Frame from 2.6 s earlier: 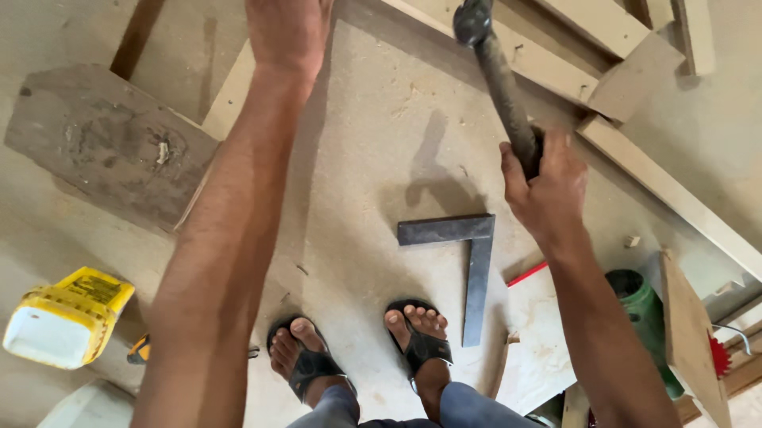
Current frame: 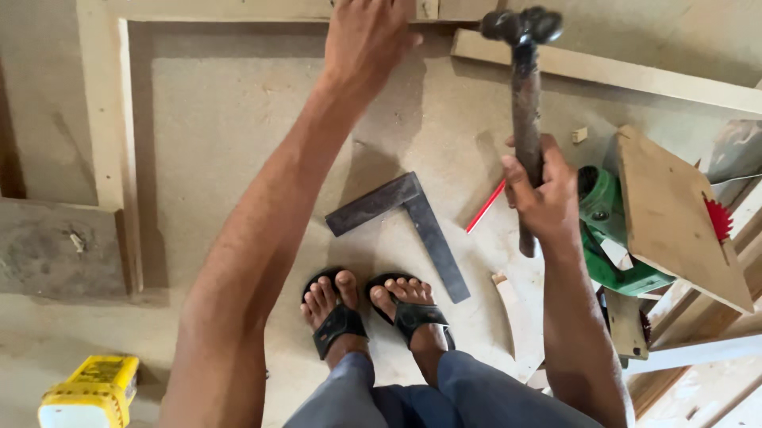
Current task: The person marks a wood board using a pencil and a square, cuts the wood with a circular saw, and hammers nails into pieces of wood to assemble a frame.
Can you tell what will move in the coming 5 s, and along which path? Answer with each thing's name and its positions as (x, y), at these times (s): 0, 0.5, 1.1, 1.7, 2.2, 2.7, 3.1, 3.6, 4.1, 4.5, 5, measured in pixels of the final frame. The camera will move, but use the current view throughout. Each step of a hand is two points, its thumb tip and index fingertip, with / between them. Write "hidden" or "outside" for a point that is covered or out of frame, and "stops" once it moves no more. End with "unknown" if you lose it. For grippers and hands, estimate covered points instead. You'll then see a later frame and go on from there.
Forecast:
ball-peen hammer with wooden handle: (526, 113) (506, 82) (521, 54) (465, 56) (491, 49) (532, 43) (460, 48) (496, 33) (595, 69) (476, 31) (477, 58)
right hand: (506, 159)/(511, 146) (493, 126)/(500, 111) (501, 127)/(521, 105) (464, 106)/(483, 89) (478, 104)/(499, 89) (503, 106)/(527, 91) (460, 110)/(483, 93) (478, 114)/(508, 98) (505, 137)/(531, 127) (468, 93)/(495, 74) (465, 114)/(485, 105)

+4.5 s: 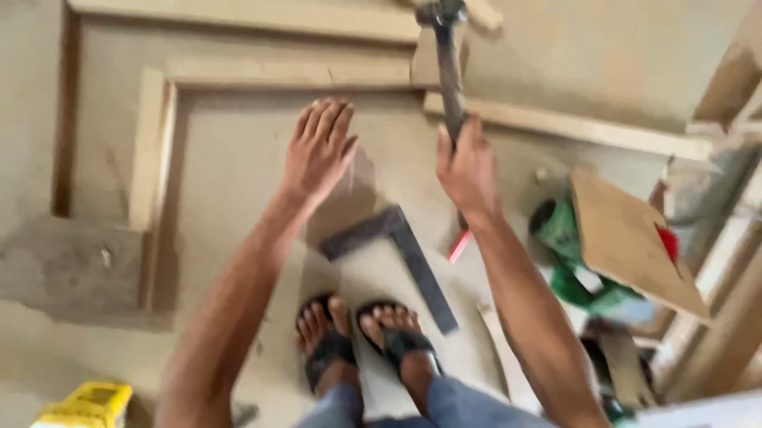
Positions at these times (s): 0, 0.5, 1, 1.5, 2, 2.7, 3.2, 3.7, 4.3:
ball-peen hammer with wooden handle: (450, 86) (451, 103) (441, 106) (417, 95) (464, 102) (414, 99) (437, 106) (387, 95) (472, 75)
left hand: (359, 136)/(350, 101) (353, 91)/(310, 4) (338, 88)/outside (338, 88)/outside (343, 89)/(323, 1) (355, 88)/(327, 11) (323, 109)/(309, 69) (310, 112)/(309, 67) (311, 111)/(310, 73)
right hand: (447, 131)/(468, 118) (443, 145)/(459, 138) (436, 146)/(449, 138) (422, 148)/(438, 135) (416, 150)/(432, 135) (411, 140)/(426, 133) (414, 142)/(417, 131) (396, 130)/(410, 120) (426, 144)/(440, 133)

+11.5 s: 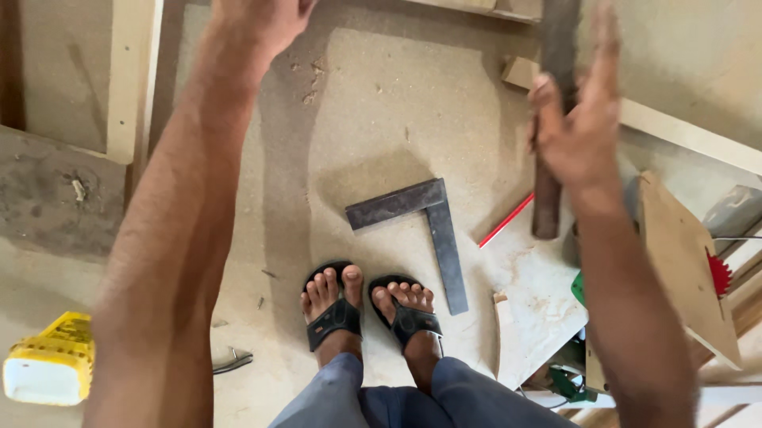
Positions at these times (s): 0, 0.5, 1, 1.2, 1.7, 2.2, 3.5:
ball-peen hammer with wooden handle: (556, 77) (525, 60) (512, 51) (490, 61) (485, 85) (445, 89) outside
right hand: (542, 79)/(599, 16) (526, 98)/(580, 56) (502, 96)/(538, 43) (478, 100)/(516, 35) (466, 116)/(506, 47) (431, 127)/(463, 57) (322, 34)/outside

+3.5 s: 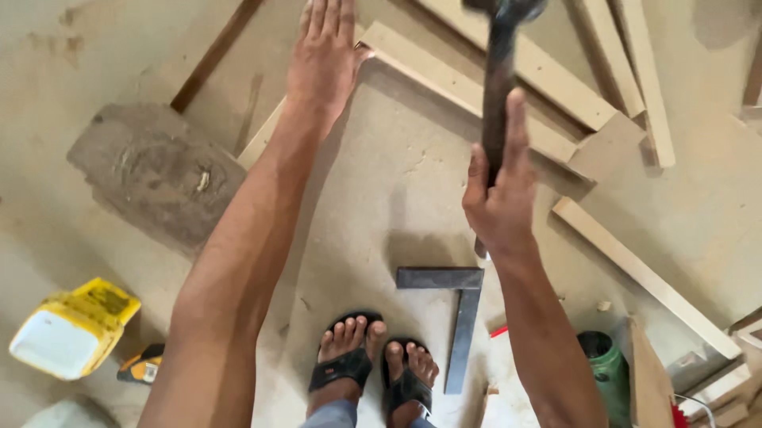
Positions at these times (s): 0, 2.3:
ball-peen hammer with wooden handle: (497, 101) (513, 132)
left hand: (373, 51)/outside (351, 75)/(350, 53)
right hand: (484, 150)/(529, 105) (498, 156)/(537, 126)

